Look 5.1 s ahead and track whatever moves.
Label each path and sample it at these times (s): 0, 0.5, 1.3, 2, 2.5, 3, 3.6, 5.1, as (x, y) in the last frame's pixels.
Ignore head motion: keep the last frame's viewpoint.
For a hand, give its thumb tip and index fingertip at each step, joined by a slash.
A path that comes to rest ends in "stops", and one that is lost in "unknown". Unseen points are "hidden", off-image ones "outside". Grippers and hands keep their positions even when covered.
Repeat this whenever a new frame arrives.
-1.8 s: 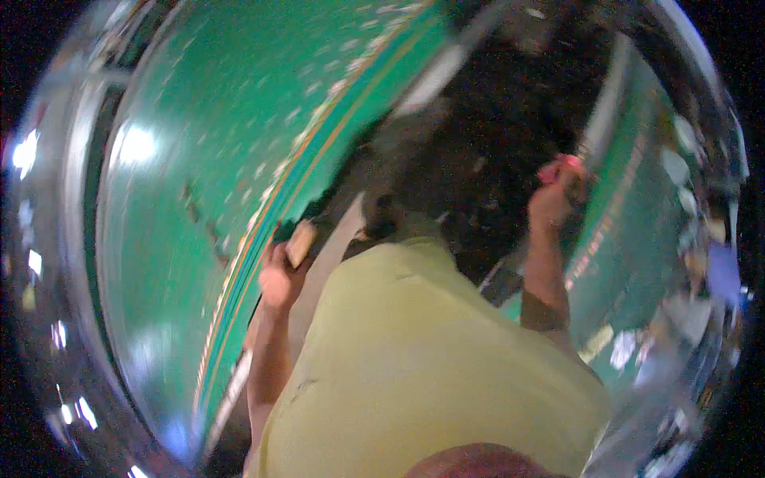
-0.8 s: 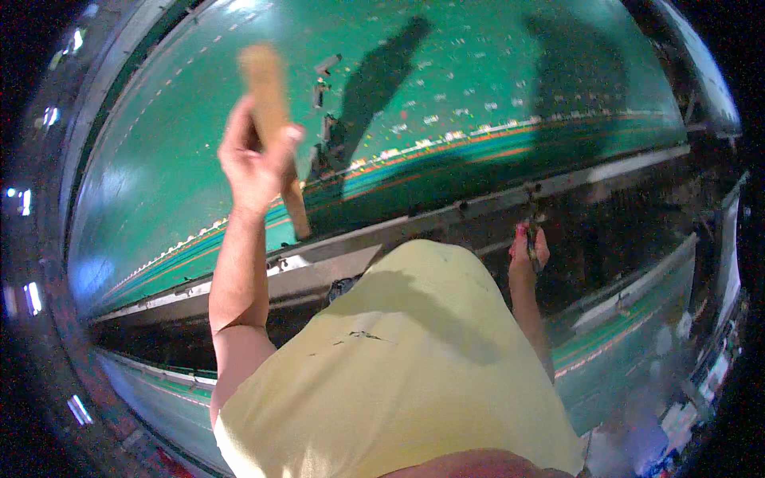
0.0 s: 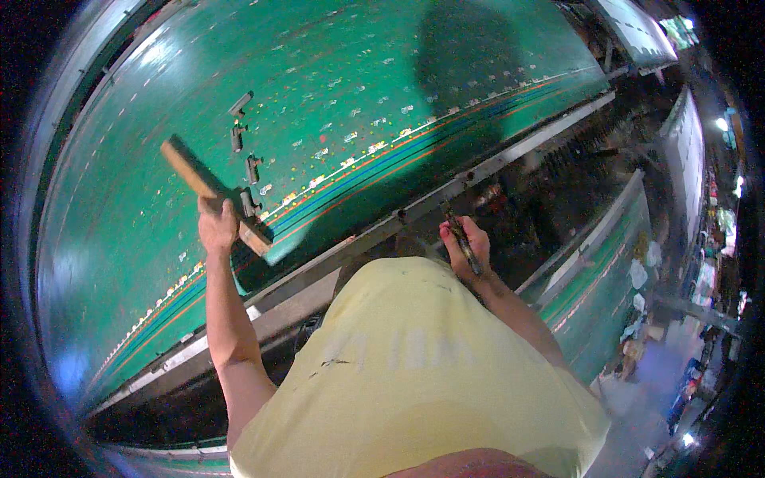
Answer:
long wooden stick: (216, 198) (369, 87) (457, 70) (457, 70) (457, 70) (442, 56) (438, 68) (479, 165)
Y-shaped socket wrench: (460, 239) (510, 193) (531, 196) (504, 217) (525, 172) (505, 104) (522, 68) (522, 68)
small metal rail stop: (400, 215) (400, 215) (400, 215) (460, 179) (507, 167) (504, 105) (483, 95) (535, 134)
left hand: (228, 200)/(202, 193) (360, 108)/(329, 88) (422, 188)/(424, 172) (454, 185)/(462, 171) (498, 177)/(501, 163) (432, 68)/(415, 56) (433, 104)/(407, 93) (466, 183)/(454, 162)
right hand: (442, 229)/(447, 226) (494, 185)/(495, 184) (516, 189)/(507, 181) (491, 207)/(486, 200) (510, 173)/(514, 156) (492, 106)/(491, 100) (506, 80)/(495, 66) (529, 139)/(531, 127)

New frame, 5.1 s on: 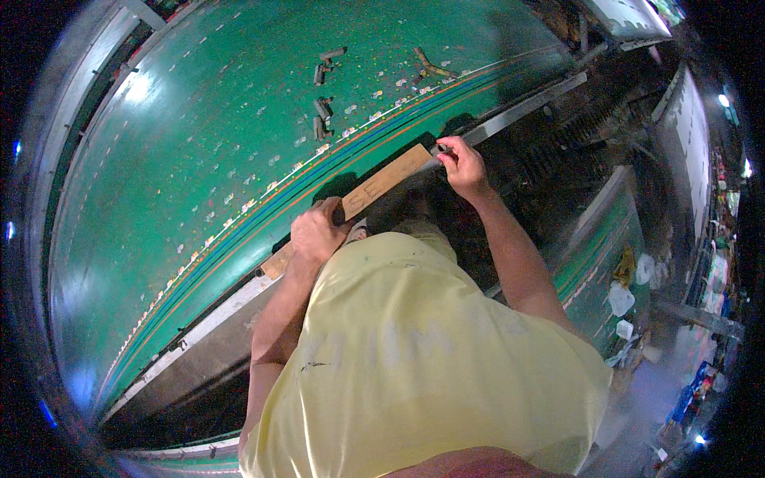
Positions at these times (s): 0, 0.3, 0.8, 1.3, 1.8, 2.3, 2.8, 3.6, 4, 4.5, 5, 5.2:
Y-shaped socket wrench: (428, 68) (428, 68) (428, 68) (428, 68) (428, 68) (428, 68) (428, 68) (482, 118) (452, 182) (445, 186) (443, 187) (453, 200)
small metal rail stop: (442, 149) (437, 156) (434, 157) (445, 156) (432, 158) hidden hidden hidden hidden hidden (426, 160) hidden
left hand: (350, 224)/(337, 202) (351, 228)/(337, 205) (375, 206)/(369, 172) (422, 175)/(433, 142) (426, 172)/(426, 156) (420, 178)/(426, 164) (420, 175)/(424, 164) (423, 170)/(424, 155) (416, 165)/(422, 152) stops
right hand: (439, 156)/(439, 141) (437, 160)/(435, 147) (438, 161)/(428, 149) (444, 163)/(438, 149) (467, 108)/(466, 90) (455, 75)/(459, 56) (454, 74)/(451, 55) (463, 119)/(467, 110) (443, 188)/(442, 167) (439, 189)/(437, 174) (439, 185)/(430, 188) (439, 197)/(435, 194)

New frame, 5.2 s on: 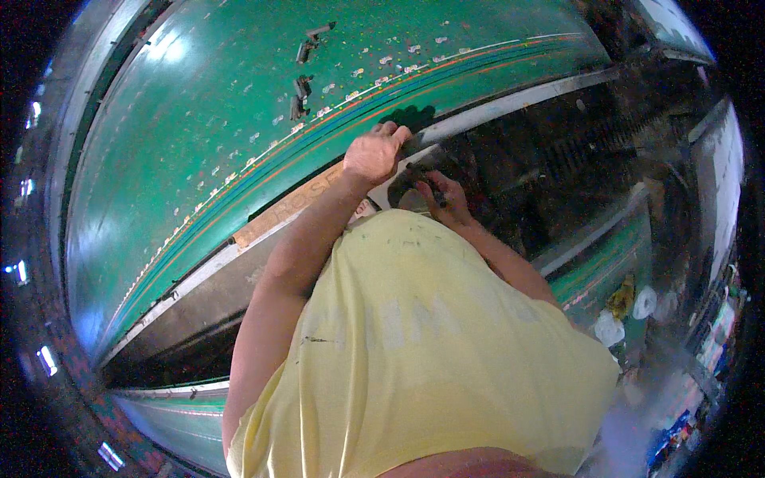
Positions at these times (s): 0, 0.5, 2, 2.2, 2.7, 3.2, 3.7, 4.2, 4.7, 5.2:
long wooden stick: (313, 190) (313, 190) (316, 190) (317, 192) (316, 190) (312, 193) (313, 190) (165, 141) (270, 95) (475, 77)
Y-shaped socket wrench: (433, 189) (421, 171) (424, 171) (429, 179) (426, 181) (484, 164) (422, 160) (429, 122) (380, 147) (473, 154)
left hand: (392, 148)/(402, 136) (394, 149)/(403, 135) (400, 156)/(410, 135) (404, 159)/(409, 137) (406, 160)/(410, 134) (389, 168)/(374, 153) (389, 167)/(377, 156) (137, 122)/(148, 79) (171, 57)/(207, 30) (328, 86)/(309, 76)
right hand: (420, 183)/(419, 179) (423, 175)/(426, 162) (420, 171)/(421, 170) (419, 170)/(421, 174) (426, 169)/(427, 178) (470, 160)/(472, 161) (415, 162)/(415, 156) (413, 130)/(407, 110) (360, 174)/(351, 135) (449, 160)/(461, 137)

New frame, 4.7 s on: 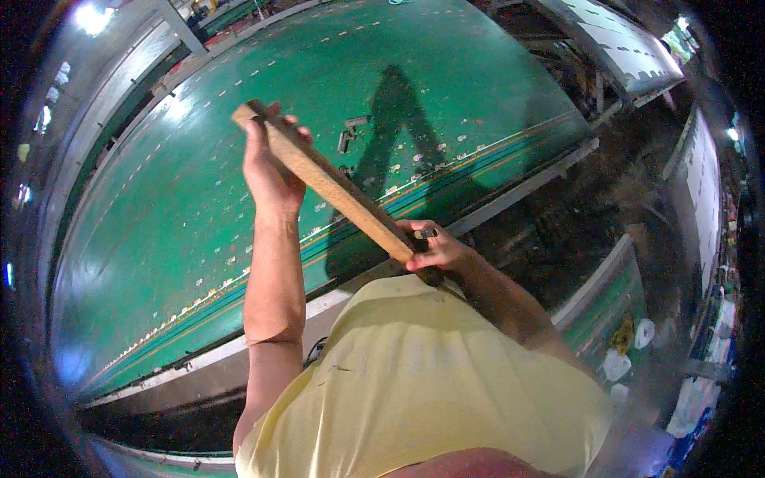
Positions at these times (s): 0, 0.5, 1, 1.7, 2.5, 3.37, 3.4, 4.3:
long wooden stick: (332, 185) (494, 173) (533, 166) (517, 179) (500, 160) (225, 292) (218, 306) (244, 473)
Y-shaped socket wrench: (426, 239) (502, 242) (533, 230) (517, 247) (513, 222) hidden hidden (230, 445)
bunch of small metal rail stops: (350, 134) (342, 155) (336, 125) (356, 133) (344, 209) outside outside outside
left hand: (240, 123)/(275, 105) (358, 178)/(340, 165) (345, 129)/(336, 120) (354, 136)/(356, 128) (346, 215)/(350, 199) outside outside outside
right hand: (404, 262)/(392, 227) (477, 247)/(483, 225) (513, 232)/(516, 218) (498, 241)/(512, 229) (485, 220)/(492, 207) (294, 294)/(268, 276) (291, 305)/(264, 288) (250, 449)/(241, 451)

